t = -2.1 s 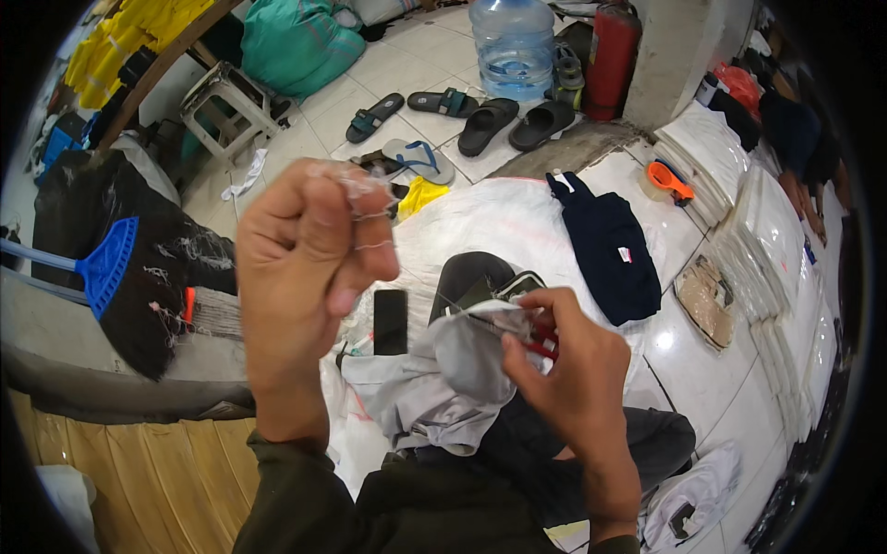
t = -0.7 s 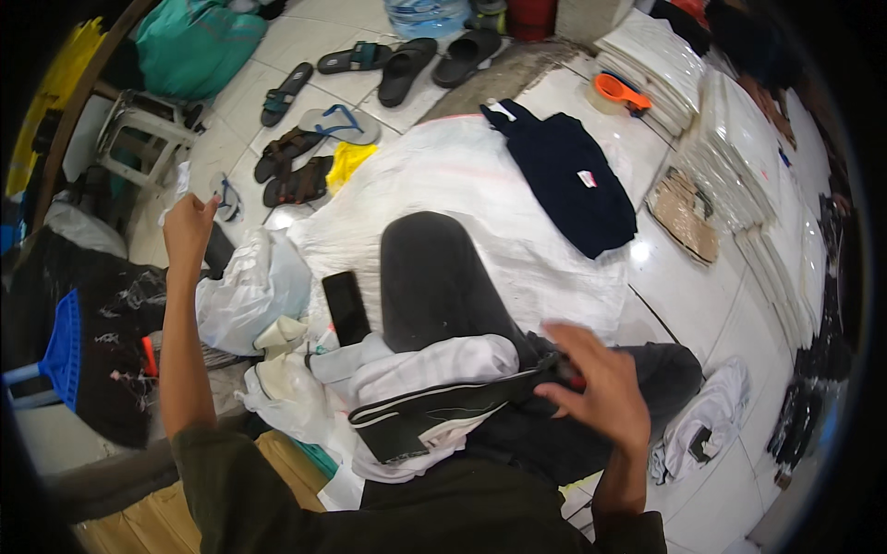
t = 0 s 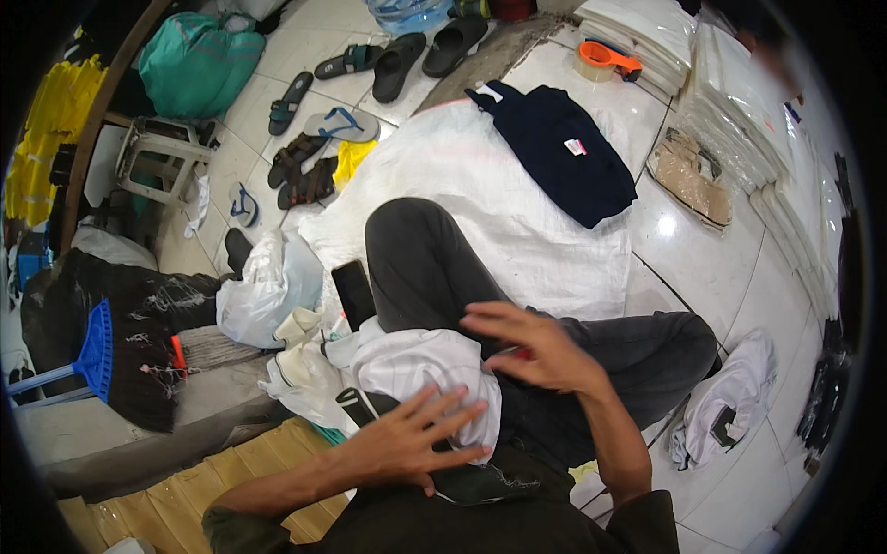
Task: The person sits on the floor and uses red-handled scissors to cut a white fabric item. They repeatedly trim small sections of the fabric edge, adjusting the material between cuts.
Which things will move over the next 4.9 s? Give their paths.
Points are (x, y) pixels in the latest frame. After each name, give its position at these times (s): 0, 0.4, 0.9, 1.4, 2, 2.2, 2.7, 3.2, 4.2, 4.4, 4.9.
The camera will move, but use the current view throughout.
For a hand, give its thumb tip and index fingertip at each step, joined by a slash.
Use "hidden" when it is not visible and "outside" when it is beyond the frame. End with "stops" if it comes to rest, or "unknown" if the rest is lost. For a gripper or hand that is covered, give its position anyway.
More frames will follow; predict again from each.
white shirt with green collar: (420, 388) (429, 361) (400, 293) (437, 298) (456, 292) (447, 279) (435, 290) (450, 309) (443, 297) stops
red-handled thread snips: (521, 355) (517, 323) (698, 167) (569, 285) (560, 325) (575, 321) (557, 303) (599, 323) (588, 318) (570, 338) (532, 375)
left hand: (438, 494)/(484, 453) (489, 483)/(502, 424) (293, 286)/(256, 263) (370, 176)/(342, 157) (445, 202)/(433, 172) (368, 323)/(346, 301) (438, 328)/(438, 306) (406, 354)/(403, 329) (498, 370)/(501, 363) stops
right hand: (496, 365)/(478, 337) (489, 322)/(496, 322) (595, 147)/(608, 194) (538, 268)/(536, 294) (527, 311)/(533, 313) (544, 308)/(546, 307) (539, 289)/(544, 282) (568, 307)/(560, 309) (553, 300)/(564, 289) (542, 330)/(563, 313) (522, 371)/(531, 355)

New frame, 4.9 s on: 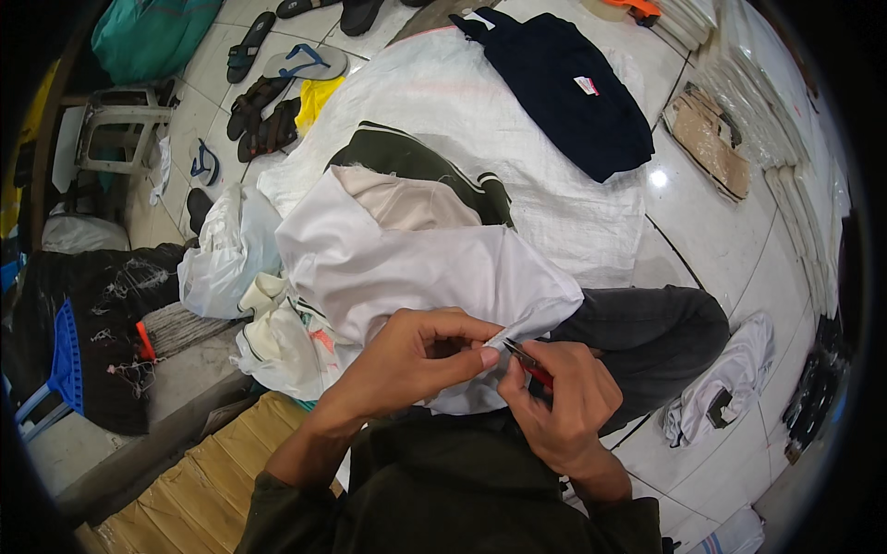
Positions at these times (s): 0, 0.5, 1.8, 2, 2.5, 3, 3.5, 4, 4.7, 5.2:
white shirt with green collar: (416, 269) (419, 268) (426, 230) (388, 251) stops
red-handled thread snips: (534, 367) (525, 360) (561, 385) (473, 389) (485, 330) (457, 325) (448, 343) (507, 297) (511, 308) (487, 356)
left hand: (491, 359)/(500, 342) (497, 360)/(508, 346) (326, 157)/(350, 139) (249, 261)/(271, 236) (398, 315)/(386, 286) (380, 310)/(376, 297) (362, 316)/(348, 311) (416, 343)/(423, 315) (445, 345)/(444, 326) (442, 345)/(449, 325)
right hand: (520, 358)/(533, 344) (522, 354)/(532, 344) (530, 349)/(546, 341) (466, 367)/(473, 352) (466, 314)/(457, 283) (437, 314)/(436, 285) (423, 332)/(433, 306) (472, 323)/(473, 322) (474, 306)/(482, 277) (477, 346)/(479, 321)

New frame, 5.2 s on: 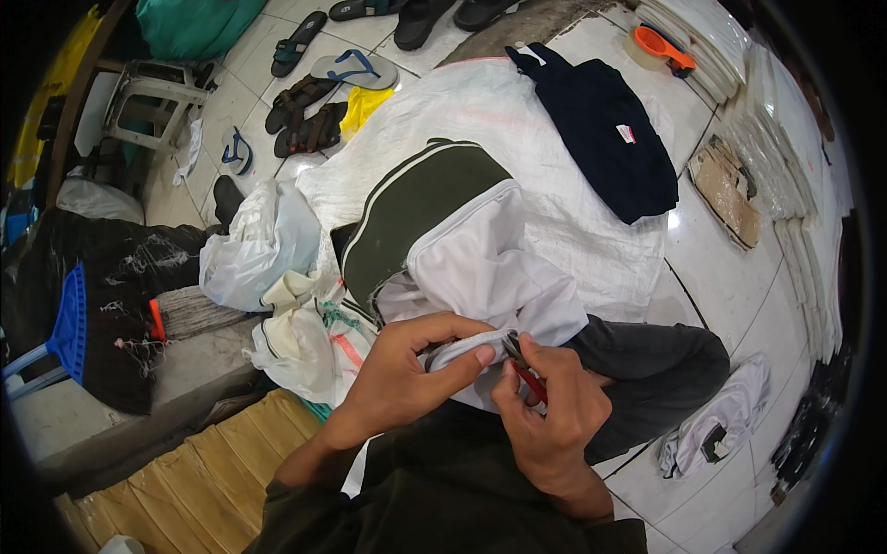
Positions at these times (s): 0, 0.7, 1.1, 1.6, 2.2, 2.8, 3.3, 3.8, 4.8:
red-handled thread snips: (527, 371) (527, 372) (575, 370) (584, 361) (599, 360) (578, 369) (564, 363) (592, 364) (574, 384)
left hand: (488, 358)/(494, 340) (492, 364)/(497, 340) (499, 373)/(517, 330) (530, 359)/(530, 337) (519, 372)/(521, 348) (491, 364)/(509, 351) (492, 355)/(506, 345) (513, 368)/(517, 348) (526, 369)/(529, 352)
right hand: (516, 362)/(526, 338) (518, 361)/(528, 343) (516, 355)/(544, 315) (540, 364)/(558, 289) (560, 346)/(605, 298) (528, 364)/(530, 351) (517, 357)/(517, 342) (549, 348)/(579, 319) (546, 373)/(575, 347)

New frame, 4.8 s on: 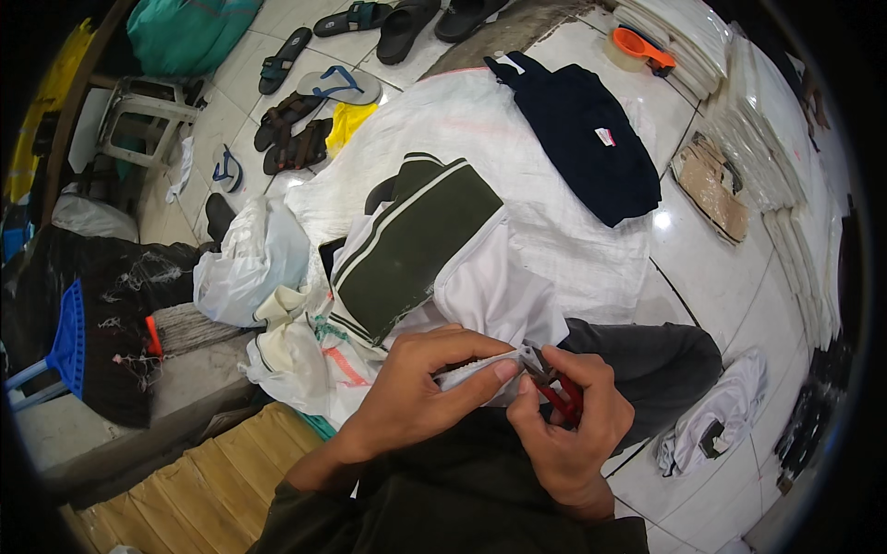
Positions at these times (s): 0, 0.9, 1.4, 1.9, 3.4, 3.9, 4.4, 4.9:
white shirt with green collar: (443, 270) (445, 274) (440, 275) (438, 276) (471, 277) (460, 275) stops
red-handled thread snips: (554, 388) (581, 392) (612, 328) (723, 284) (594, 347) (587, 345) (561, 384) (571, 388)
left hand: (506, 374)/(509, 358) (504, 385)/(523, 361) (508, 351)/(509, 326) (499, 335)/(500, 313) (512, 352)/(510, 340) (515, 366)/(518, 352) (517, 368)/(524, 351) (523, 365)/(523, 361)
right hand: (526, 378)/(553, 352) (544, 372)/(546, 367) (599, 346)/(600, 350) (708, 307)/(710, 306) (563, 334)/(564, 312) (550, 344)/(573, 317) (539, 374)/(567, 352) (540, 376)/(572, 354)

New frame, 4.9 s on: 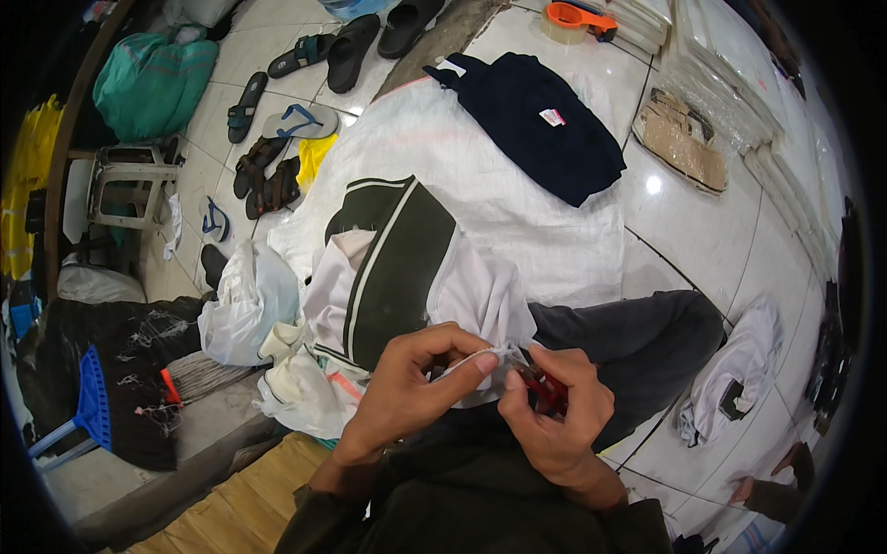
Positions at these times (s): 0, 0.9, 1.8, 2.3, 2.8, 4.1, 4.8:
red-handled thread snips: (541, 381) (543, 392) (724, 272) (634, 328) (529, 375) (487, 424) (487, 423)
left hand: (489, 364)/(491, 360) (514, 377)/(506, 365) (499, 351)/(499, 310) (507, 370)/(485, 303) (392, 294)/(371, 284) (427, 337)/(427, 316) (416, 363)/(423, 350)
right hand: (509, 372)/(534, 346) (525, 369)/(539, 356) (716, 282)/(715, 289) (775, 255)/(775, 259) (503, 369)/(517, 355) (473, 401)/(477, 391) (451, 412)/(463, 387)

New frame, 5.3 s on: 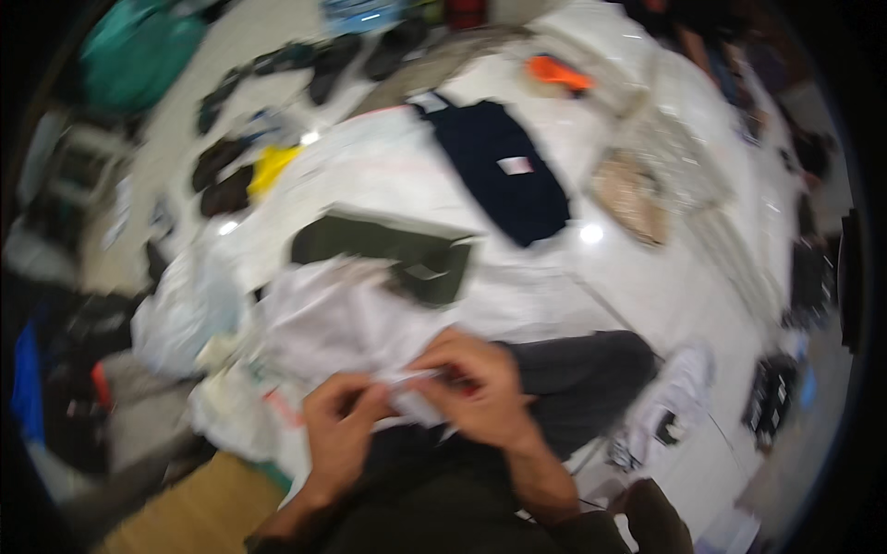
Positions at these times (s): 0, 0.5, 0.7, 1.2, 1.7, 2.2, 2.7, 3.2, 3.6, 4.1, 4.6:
red-handled thread snips: (455, 381) (459, 368) (469, 373) (515, 367) (489, 403) (489, 402) (503, 397) (501, 407) (501, 407) (501, 409) (491, 397)
left hand: (376, 391)/(380, 395) (375, 360)/(382, 377) (378, 360)/(380, 371) (437, 377)/(442, 367) (442, 382)/(446, 371) (445, 381)/(449, 370) (442, 379)/(448, 366) (451, 386)/(453, 374) stops
right hand: (407, 389)/(409, 371) (415, 367)/(422, 352) (424, 366)/(431, 355) (458, 358)/(470, 342) (469, 396)/(485, 368) (468, 397)/(483, 371) (464, 391)/(491, 362) (469, 398)/(491, 377) (472, 397)/(496, 374) (474, 401)/(495, 377) (455, 394)/(479, 365)

